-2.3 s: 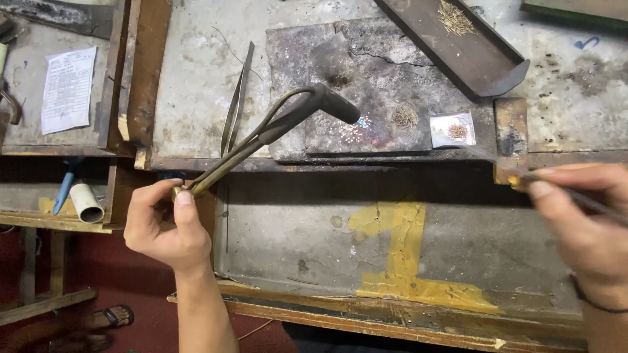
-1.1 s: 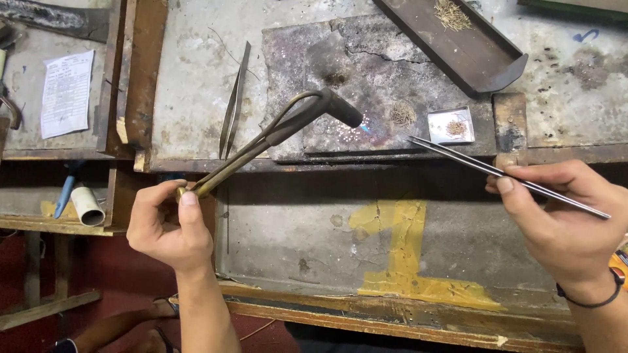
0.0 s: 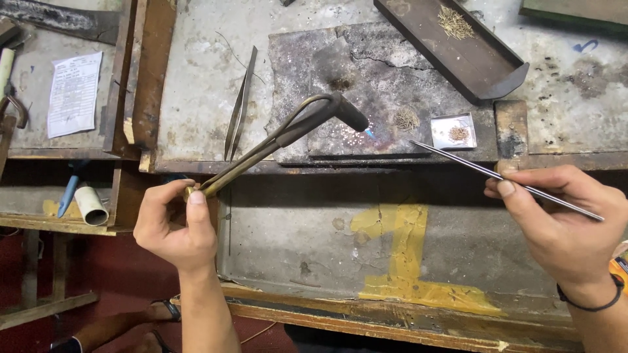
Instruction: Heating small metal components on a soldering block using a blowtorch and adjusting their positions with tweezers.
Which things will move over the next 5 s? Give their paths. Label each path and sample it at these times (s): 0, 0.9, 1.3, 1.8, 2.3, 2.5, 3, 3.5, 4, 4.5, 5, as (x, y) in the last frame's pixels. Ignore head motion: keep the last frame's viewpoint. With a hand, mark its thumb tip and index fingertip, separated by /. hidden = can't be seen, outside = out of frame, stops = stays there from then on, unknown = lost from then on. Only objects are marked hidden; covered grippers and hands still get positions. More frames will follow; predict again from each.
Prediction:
brass blowtorch with dark nozzle: (277, 143) (286, 134) (288, 134) (287, 134) (281, 131) (281, 133) (272, 137) (270, 135) (273, 137) (282, 134) (288, 135)
long shiny steel tweezers: (507, 180) (467, 173) (466, 172) (464, 171) (465, 172) (504, 173) (561, 170) (513, 180) (506, 186) (477, 182) (458, 181)
left hand: (194, 193)/(191, 186) (206, 187)/(201, 181) (207, 185)/(202, 181) (205, 186)/(201, 181) (202, 187)/(197, 182) (199, 189)/(196, 184) (191, 191)/(188, 185) (190, 193)/(186, 185) (193, 191)/(189, 185) (202, 188)/(198, 182) (207, 186)/(202, 181)
right hand: (501, 180)/(508, 176) (461, 175)/(468, 170) (463, 174)/(467, 170) (461, 172)/(466, 169) (460, 173)/(468, 169) (494, 170)/(505, 166) (559, 172)/(573, 166) (504, 175)/(515, 173) (496, 183)/(509, 180) (474, 186)/(481, 179) (453, 187)/(461, 179)

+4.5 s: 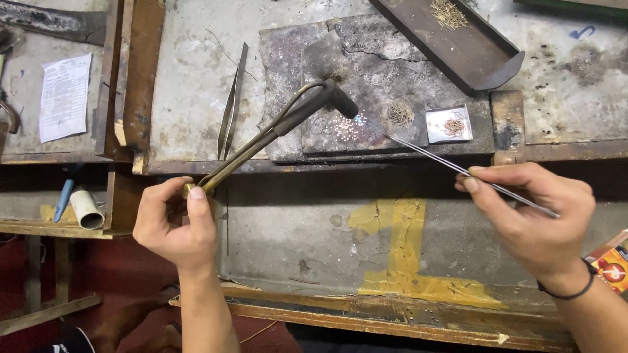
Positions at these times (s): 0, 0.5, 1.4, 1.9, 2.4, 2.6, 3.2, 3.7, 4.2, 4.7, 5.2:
brass blowtorch with dark nozzle: (274, 132) (280, 133) (278, 133) (267, 132) (256, 130) (243, 129) (248, 131) (245, 129) (249, 130) (250, 132) (245, 129)
long shiny steel tweezers: (471, 176) (452, 175) (453, 170) (454, 171) (460, 166) (454, 167) (556, 163) (555, 161) (561, 166) (557, 156) (558, 165)
left hand: (193, 189)/(189, 183) (198, 187)/(194, 182) (198, 187)/(193, 183) (187, 191)/(183, 184) (179, 192)/(175, 186) (170, 197)/(167, 188) (175, 196)/(172, 187) (177, 193)/(173, 185) (179, 193)/(175, 186) stops
right hand: (469, 180)/(476, 172) (447, 181)/(455, 173) (449, 176)/(456, 166) (449, 175)/(457, 169) (457, 169)/(463, 165) (449, 169)/(455, 165) (562, 161)/(565, 158) (559, 160)/(572, 154) (558, 166)/(575, 157) (565, 166)/(572, 154) (522, 160)/(541, 145)

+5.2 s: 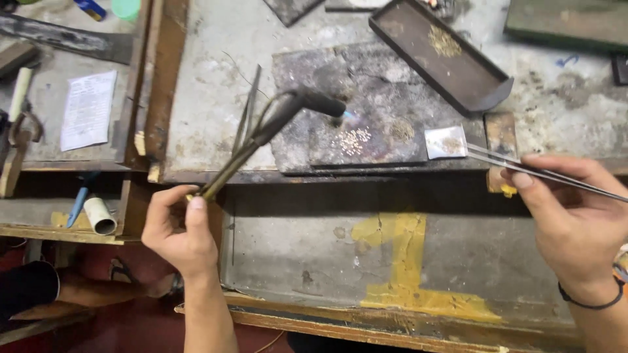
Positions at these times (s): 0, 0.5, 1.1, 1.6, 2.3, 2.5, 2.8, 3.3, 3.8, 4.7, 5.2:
brass blowtorch with dark nozzle: (258, 140) (268, 135) (276, 151) (277, 151) (275, 151) (276, 149) (265, 144) (231, 126) (239, 130) (285, 152) (292, 151)
long shiny steel tweezers: (549, 176) (530, 159) (510, 164) (513, 170) (511, 171) (510, 171) (497, 175) (439, 162) (464, 172) (510, 170) (492, 181)
left hand: (195, 198)/(194, 190) (216, 191)/(199, 187) (207, 205)/(201, 190) (202, 200)/(205, 193) (202, 199)/(204, 193) (201, 198)/(204, 193) (191, 200)/(195, 194) (171, 199)/(174, 192) (177, 199)/(178, 192) (211, 195)/(213, 192) (218, 193)/(218, 190)
right hand: (516, 172)/(533, 158) (510, 160)/(520, 154) (492, 163)/(502, 157) (493, 168)/(506, 162) (493, 169)/(500, 163) (494, 170)/(501, 165) (481, 173)/(493, 163) (429, 164)/(436, 160) (452, 170)/(458, 168) (495, 168)/(500, 164) (484, 183)/(489, 176)

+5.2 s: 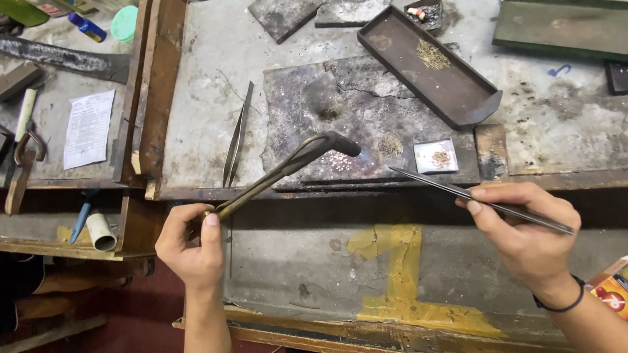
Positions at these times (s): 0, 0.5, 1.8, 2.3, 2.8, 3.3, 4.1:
brass blowtorch with dark nozzle: (284, 171) (289, 175) (294, 177) (294, 177) (281, 172) (268, 169) (275, 169)
long shiny steel tweezers: (481, 200) (473, 207) (466, 204) (463, 202) (463, 202) (464, 188) (544, 182)
left hand: (210, 214)/(211, 211) (214, 215)/(214, 211) (218, 215)/(219, 211) (217, 215)/(219, 211) (207, 216)/(208, 211) (193, 218)/(196, 213) (200, 217)/(201, 212)
right hand: (473, 202)/(478, 195) (463, 211)/(471, 205) (458, 208)/(467, 202) (456, 207)/(465, 201) (455, 208)/(464, 201) (455, 193)/(461, 186) (532, 175)/(537, 173)

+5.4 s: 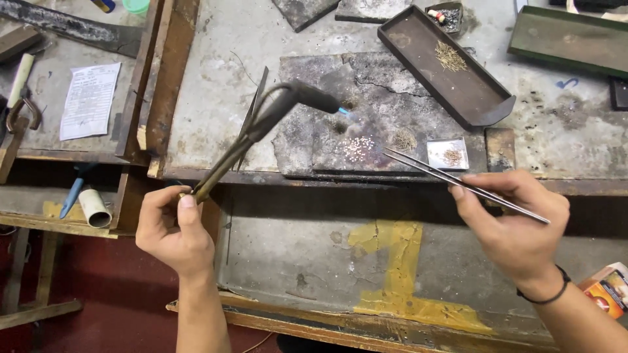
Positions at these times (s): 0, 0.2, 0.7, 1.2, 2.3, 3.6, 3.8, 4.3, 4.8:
brass blowtorch with dark nozzle: (251, 137) (246, 134) (257, 136) (260, 136) (287, 150) (297, 151) stops
long shiny steel tweezers: (467, 186) (476, 177) (453, 178) (507, 175) (483, 183) (463, 190) (464, 189) (460, 189) (458, 188)
left hand: (185, 197)/(187, 191) (180, 198)/(181, 192) (184, 196)/(187, 190) (186, 195)/(189, 189) (207, 194)/(208, 188) (215, 193)/(214, 187) stops
right hand: (457, 186)/(468, 181) (469, 174)/(478, 171) (447, 177)/(452, 173) (496, 170)/(508, 168) (479, 185)/(486, 181) (458, 193)/(466, 190) stops

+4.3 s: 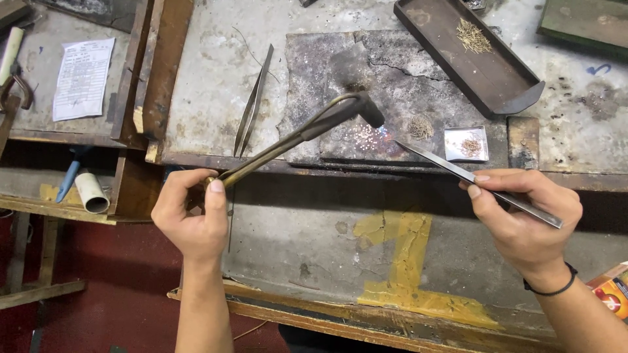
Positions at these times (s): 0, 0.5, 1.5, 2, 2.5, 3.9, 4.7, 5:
brass blowtorch with dark nozzle: (301, 136) (304, 137) (286, 139) (289, 141) (292, 141) (298, 134) (307, 137) (306, 137)
long shiny steel tweezers: (478, 182) (476, 182) (578, 179) (542, 178) (539, 175) (488, 179) (475, 179) (477, 180)
right hand: (474, 185)/(484, 183) (471, 186)/(481, 182) (572, 187)/(579, 175) (524, 173)/(539, 169) (525, 169)/(537, 168) (483, 182)/(490, 175) (471, 184)/(479, 178) (475, 184)/(481, 178)

